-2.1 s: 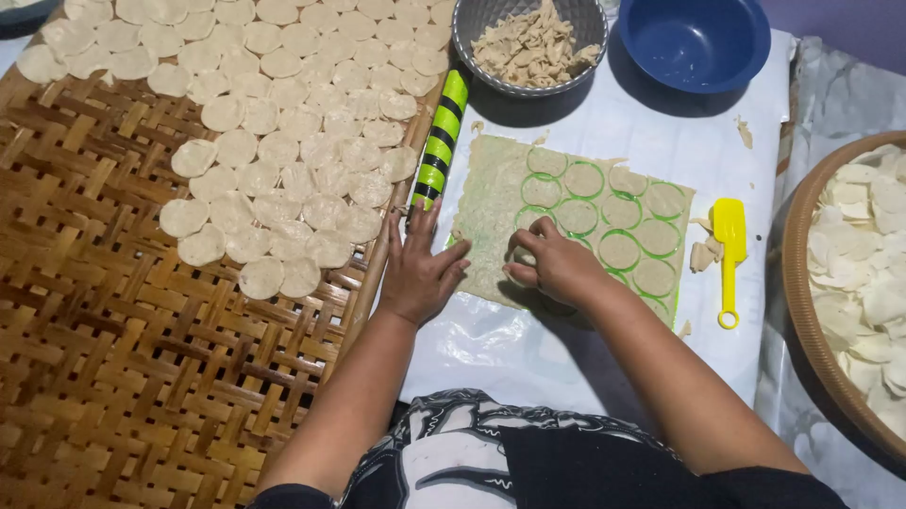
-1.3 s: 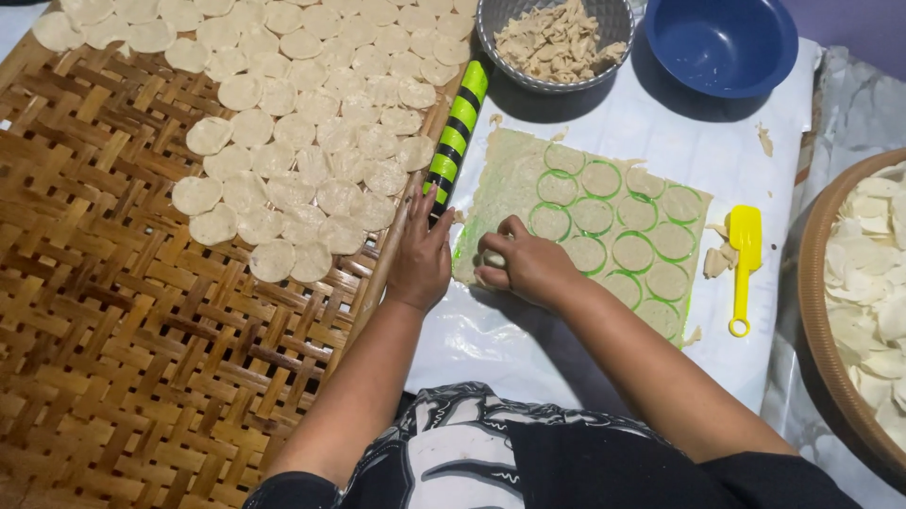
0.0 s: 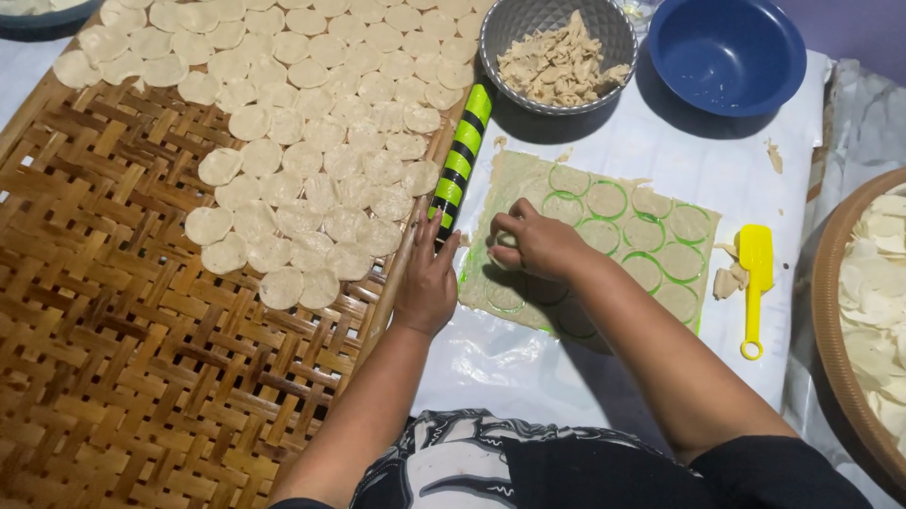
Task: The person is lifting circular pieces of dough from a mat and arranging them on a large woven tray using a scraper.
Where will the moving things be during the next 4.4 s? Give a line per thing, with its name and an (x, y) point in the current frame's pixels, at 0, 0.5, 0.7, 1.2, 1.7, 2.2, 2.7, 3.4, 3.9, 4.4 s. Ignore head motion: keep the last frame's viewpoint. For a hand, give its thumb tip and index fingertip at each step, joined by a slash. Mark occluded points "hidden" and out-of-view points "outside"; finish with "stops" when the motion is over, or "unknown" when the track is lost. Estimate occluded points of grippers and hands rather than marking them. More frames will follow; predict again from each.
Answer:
small translucent round cutter: (504, 249) (520, 200) (514, 205) (511, 204) (528, 164) (522, 158) (590, 154) (681, 149) stops
yellow plastic scraper: (755, 266) (755, 266) (755, 266) (755, 266) (755, 266) (755, 266) (755, 266) (744, 257) (735, 291) (725, 294)
right hand: (492, 249)/(497, 236) (509, 189)/(515, 177) (499, 200)/(507, 189) (496, 201)/(504, 191) (514, 157)/(523, 147) (511, 163)/(520, 154) (654, 135)/(674, 132) (735, 314)/(754, 309) (745, 357)/(743, 344) (743, 356)/(742, 338)

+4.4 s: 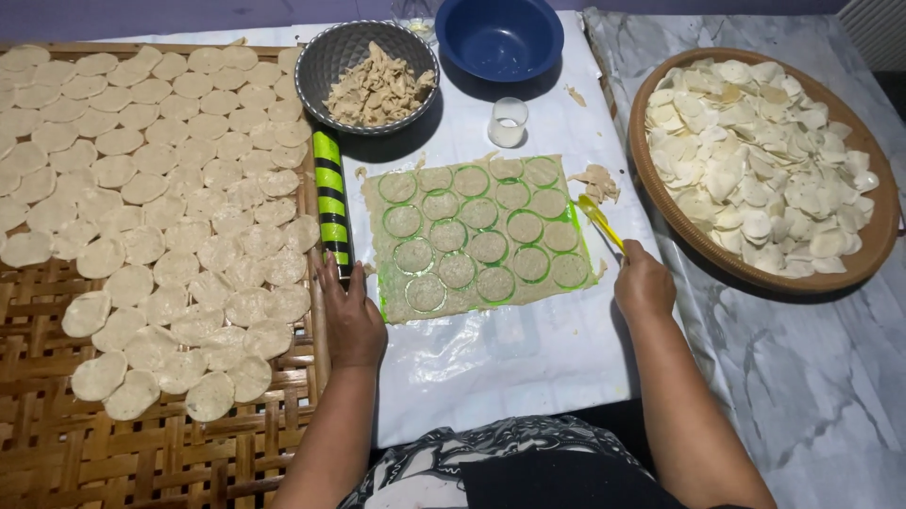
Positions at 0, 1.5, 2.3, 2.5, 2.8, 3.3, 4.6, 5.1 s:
yellow plastic scraper: (597, 219) (616, 233) (611, 264) (611, 273) (620, 297) (606, 305) (513, 336) (522, 326)
clump of dough scraps: hidden hidden hidden hidden hidden (531, 311) (477, 328) (495, 317)
right hand: (630, 261)/(623, 247) (650, 269)/(643, 267) (641, 303)/(636, 291) (645, 307)/(639, 295) (664, 335)/(652, 323) (640, 351)/(627, 337) (561, 366)/(546, 355) (553, 365)/(546, 354)

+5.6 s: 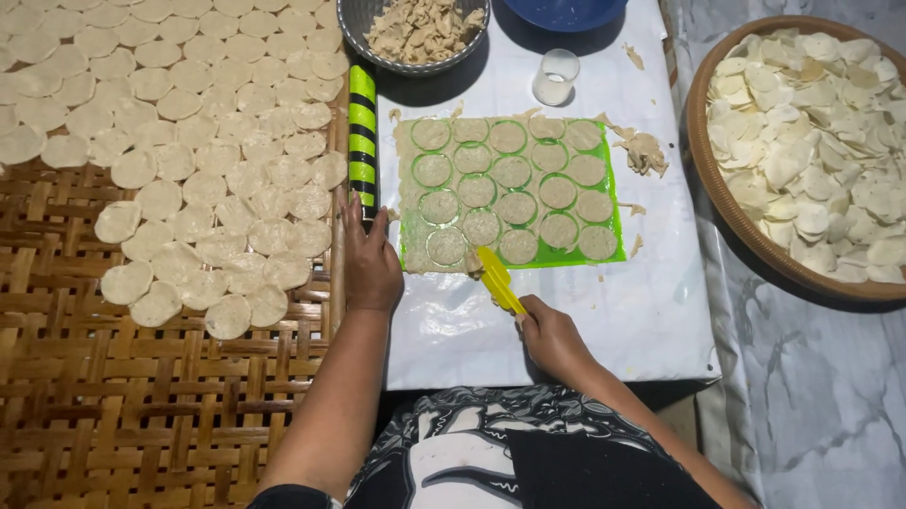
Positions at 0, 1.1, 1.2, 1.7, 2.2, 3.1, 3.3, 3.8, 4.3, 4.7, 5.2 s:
yellow plastic scraper: (497, 280) (445, 211) (438, 210) (432, 201) (424, 217) (414, 144) (422, 129) (410, 128) (456, 110) (470, 104) (651, 150)
clump of dough scraps: (474, 264) (416, 197) (411, 209) (408, 222) (398, 207) (388, 136) (386, 117) (395, 113) (433, 100) (460, 97) (491, 94)
right hand: (520, 318)/(512, 308) (482, 248)/(464, 237) (484, 250)/(467, 222) (482, 230)/(464, 212) (486, 223)/(453, 209) (476, 165)/(442, 149) (481, 155)/(453, 136) (455, 162)/(434, 133) (488, 160)/(477, 125) (499, 149)/(493, 118) (663, 211)/(662, 182)

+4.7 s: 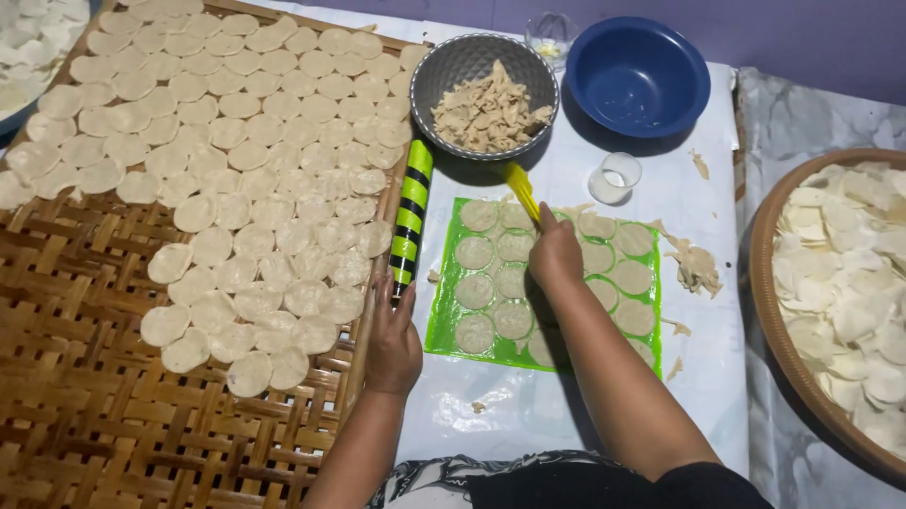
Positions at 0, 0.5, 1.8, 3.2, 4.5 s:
yellow plastic scraper: (522, 191) (707, 274) (672, 391) (603, 375) (482, 352)
round dough piece: (638, 353) (638, 353) (670, 370) (581, 382) (162, 359)
clump of dough scraps: (510, 183) (537, 181) stops
left hand: (405, 317)/(416, 284) (407, 318)/(418, 286) (466, 348)/(465, 307) (506, 390)/(515, 357) (172, 363)/(177, 344)
right hand: (545, 240)/(544, 207) (712, 342)/(714, 310) (715, 454)/(695, 414) (662, 428)/(640, 396) (544, 389)/(517, 364)

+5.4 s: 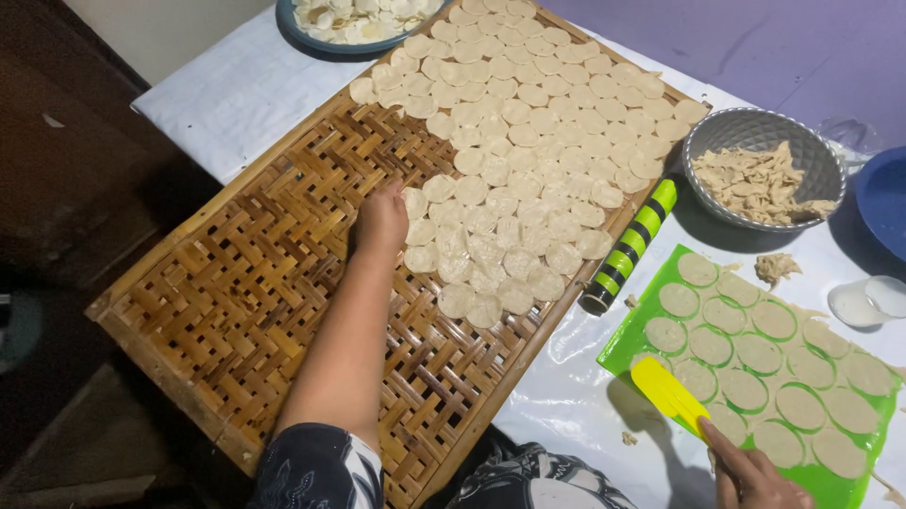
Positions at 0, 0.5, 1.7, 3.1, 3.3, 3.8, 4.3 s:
yellow plastic scraper: (668, 392) (717, 400) (853, 482) (653, 386) (652, 386) (666, 392) (853, 473)
round dough piece: (838, 452) (838, 452) (815, 435) (387, 240) (391, 232) (377, 222) (374, 223)
left hand: (397, 200)/(399, 185) (486, 255)/(473, 209) (592, 370)/(602, 366) (388, 248)/(386, 240) (376, 235)/(380, 228) (368, 224)/(343, 193) (519, 323)/(523, 292)
right hand: (722, 456)/(709, 426) (745, 484)/(743, 435) outside (695, 448)/(684, 414) (696, 447)/(684, 414) (711, 456)/(698, 425) outside

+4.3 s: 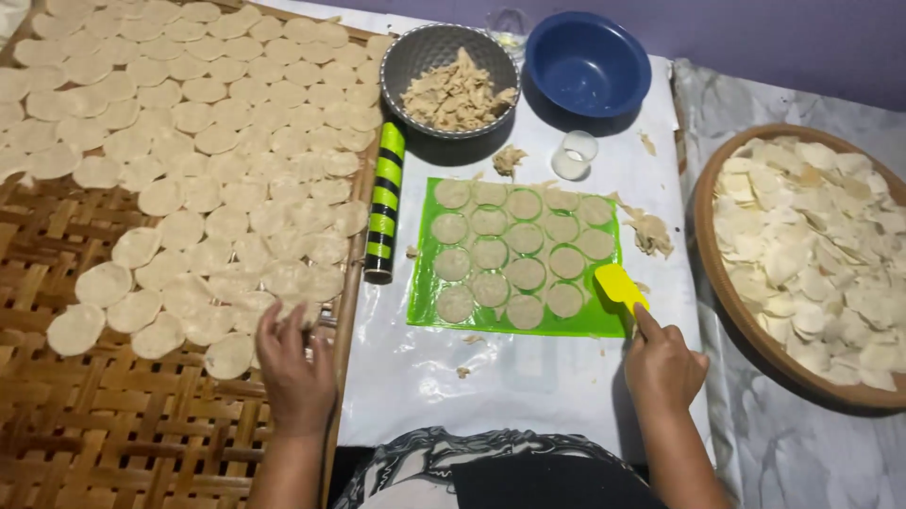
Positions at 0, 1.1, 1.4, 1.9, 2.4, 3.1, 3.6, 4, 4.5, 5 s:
yellow plastic scraper: (620, 288) (538, 274) (476, 307) (448, 302) (462, 299) (474, 305) (614, 250) (610, 235) (529, 253) (428, 307)
round dough piece: (596, 245) (505, 256) (434, 300) (274, 335) (119, 352) (100, 362) stops
round dough piece: (595, 209) (595, 209) (595, 209) (595, 209) (595, 209) (595, 209) (595, 209) (590, 212) (496, 238) (385, 309)
left hand: (319, 333)/(304, 302) (408, 302)/(423, 285) (410, 299)/(422, 291) (265, 333)/(272, 325) (102, 357)/(102, 351) (82, 380)/(46, 358) (384, 351)/(388, 324) (401, 360)/(404, 337) (385, 297)/(401, 285) (380, 307)/(383, 297)
right hand: (639, 332)/(639, 313) (580, 319)/(565, 291) (531, 334)/(506, 313) (501, 332)/(478, 310) (516, 328)/(494, 305) (523, 338)/(504, 316) (630, 282)/(630, 270) (632, 268)/(626, 257) (571, 293)/(554, 269) (486, 327)/(458, 309)

